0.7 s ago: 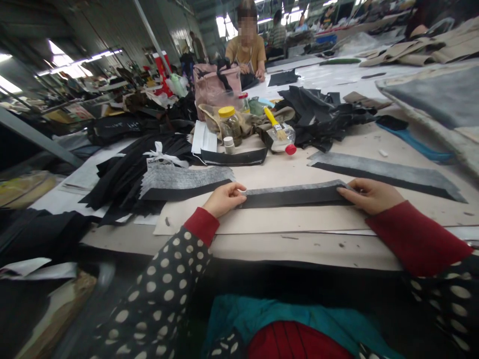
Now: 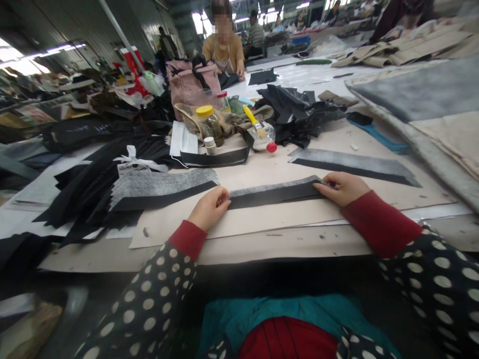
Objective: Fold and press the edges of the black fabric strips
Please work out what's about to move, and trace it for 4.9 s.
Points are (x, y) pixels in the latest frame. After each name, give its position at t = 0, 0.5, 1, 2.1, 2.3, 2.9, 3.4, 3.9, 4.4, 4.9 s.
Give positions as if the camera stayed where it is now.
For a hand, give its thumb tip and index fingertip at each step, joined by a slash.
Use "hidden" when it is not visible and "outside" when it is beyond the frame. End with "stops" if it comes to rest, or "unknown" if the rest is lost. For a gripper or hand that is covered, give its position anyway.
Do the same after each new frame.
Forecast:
black fabric strip with grey interfacing: (273, 192) (272, 194) (272, 194) (273, 193) (307, 187) (264, 194) (261, 193) stops
left hand: (228, 202)/(228, 200) (229, 202)/(233, 201) (230, 202)/(235, 202) (232, 203)/(235, 211) (297, 203)/(308, 209) (314, 197)/(328, 196) (318, 198)/(331, 198) (321, 198)/(331, 198) (316, 194)/(323, 196) (313, 193)/(325, 192)
right hand: (315, 186)/(323, 190) (317, 188)/(325, 193) (317, 190)/(327, 194) (321, 197)/(311, 194) (321, 197)/(311, 195) (351, 190)/(337, 190) (331, 186)/(330, 189) (330, 191)/(328, 191) (332, 193)/(325, 192) (334, 192)/(326, 190)

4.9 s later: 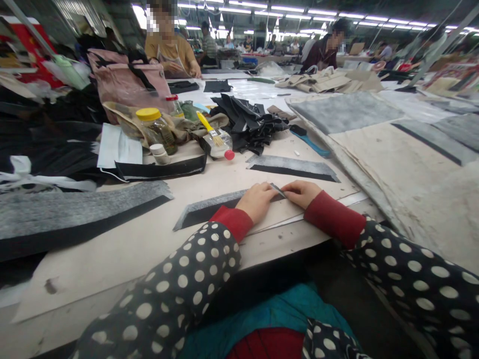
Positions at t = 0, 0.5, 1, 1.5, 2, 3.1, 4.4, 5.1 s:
left hand: (271, 197)/(280, 195) (270, 196)/(279, 190) (273, 199)/(283, 195) (274, 200)/(283, 196) (274, 201)/(282, 196) (274, 201)/(281, 197) (263, 189)/(263, 184) (262, 193)/(268, 191)
right hand: (287, 194)/(281, 193) (286, 198)/(280, 196) (290, 198)/(281, 198) (292, 193)/(280, 192) (282, 190)/(274, 187) (279, 191)/(270, 187) (277, 191)/(280, 196) (278, 191)/(273, 192)

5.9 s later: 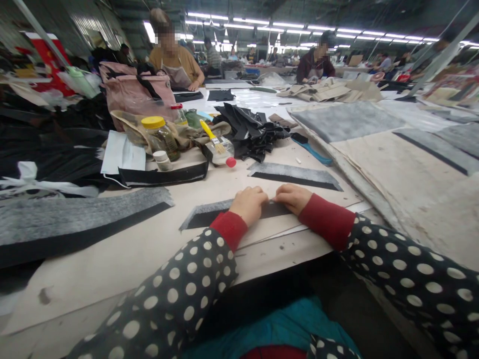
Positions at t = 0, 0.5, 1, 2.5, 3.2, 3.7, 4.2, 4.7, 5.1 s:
black fabric strip with grey interfacing: (227, 208) (258, 208) (264, 209) (245, 214) (236, 218) (232, 217) (257, 212) (246, 219) (272, 246)
left hand: (261, 202)/(268, 204) (255, 198)/(262, 197) (256, 201)/(264, 202) (228, 207)/(236, 202) (224, 214)/(234, 208) (211, 214)/(220, 209) (211, 218)/(220, 219) (211, 223)/(217, 202) (225, 207)/(229, 187)
right hand: (281, 199)/(273, 203) (280, 200)/(280, 200) (281, 202)/(267, 201) (252, 209)/(256, 208) (241, 213)/(243, 214) (239, 212)/(225, 208) (229, 217)/(228, 220) (262, 222)/(257, 212) (271, 231)/(264, 226)

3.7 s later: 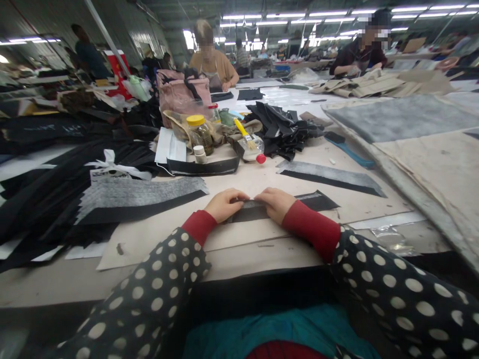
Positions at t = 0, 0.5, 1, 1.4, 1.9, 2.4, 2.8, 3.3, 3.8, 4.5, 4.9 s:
black fabric strip with grey interfacing: (260, 209) (286, 207) (273, 213) (299, 242) (301, 242) (297, 243) stops
left hand: (241, 204)/(249, 201) (242, 207)/(249, 210) (241, 212)/(247, 194) (255, 199)/(259, 181) (258, 196)/(258, 180) (252, 195)/(256, 189) (249, 193)/(253, 192) (245, 193)/(253, 196) (257, 195)/(263, 184) (258, 196)/(264, 194) (258, 198)/(263, 198)
right hand: (268, 206)/(254, 201) (258, 209)/(256, 212) (289, 218)/(285, 208) (300, 227)/(292, 222) (264, 203)/(268, 203) (261, 195)/(256, 191) (263, 194)/(257, 192) (264, 194)/(257, 196) (266, 196)/(257, 196) (274, 192)/(267, 194) (272, 196)/(269, 199)

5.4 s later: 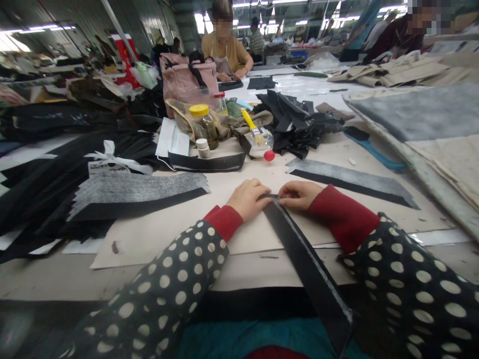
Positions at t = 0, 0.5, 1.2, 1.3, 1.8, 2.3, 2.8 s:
black fabric strip with grey interfacing: (308, 261) (311, 256) (313, 253) (316, 254) (310, 243) (301, 240) (299, 150)
left hand: (271, 199)/(271, 193) (270, 194)/(272, 196) (272, 191)/(276, 193) (270, 189)/(276, 188) (262, 178)/(256, 190) (260, 180)/(257, 189) (234, 163)/(235, 160)
right hand: (280, 202)/(280, 199) (275, 194)/(277, 198) (270, 195)/(276, 204) (271, 195)/(278, 203) (278, 184)/(282, 194) (268, 192)/(276, 197) (315, 153)/(305, 156)

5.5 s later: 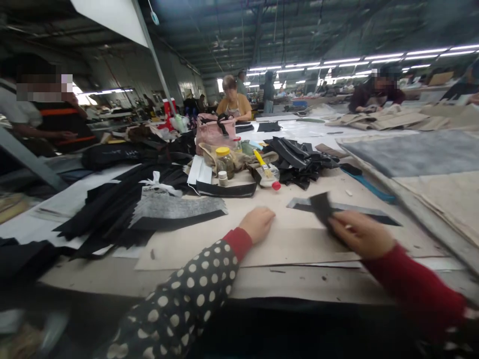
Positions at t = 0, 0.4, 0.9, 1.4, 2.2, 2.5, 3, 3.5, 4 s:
black fabric strip with grey interfacing: (326, 212) (295, 239) (295, 249) stops
black fabric strip with grey interfacing: hidden (177, 214) (177, 214) (174, 216) (137, 209) (117, 205) (263, 237) (286, 238) (290, 234)
left hand: (271, 220)/(276, 217) (217, 218)/(219, 217) (215, 216)/(218, 219) (214, 214)/(219, 215) unknown
right hand: (320, 231)/(314, 231) (258, 250)/(261, 249) (240, 236)/(247, 235) (220, 228)/(218, 224) (213, 224)/(220, 223) (213, 197)/(213, 213) (283, 234)/(280, 232) (338, 238)/(330, 237) (333, 225)/(329, 217)

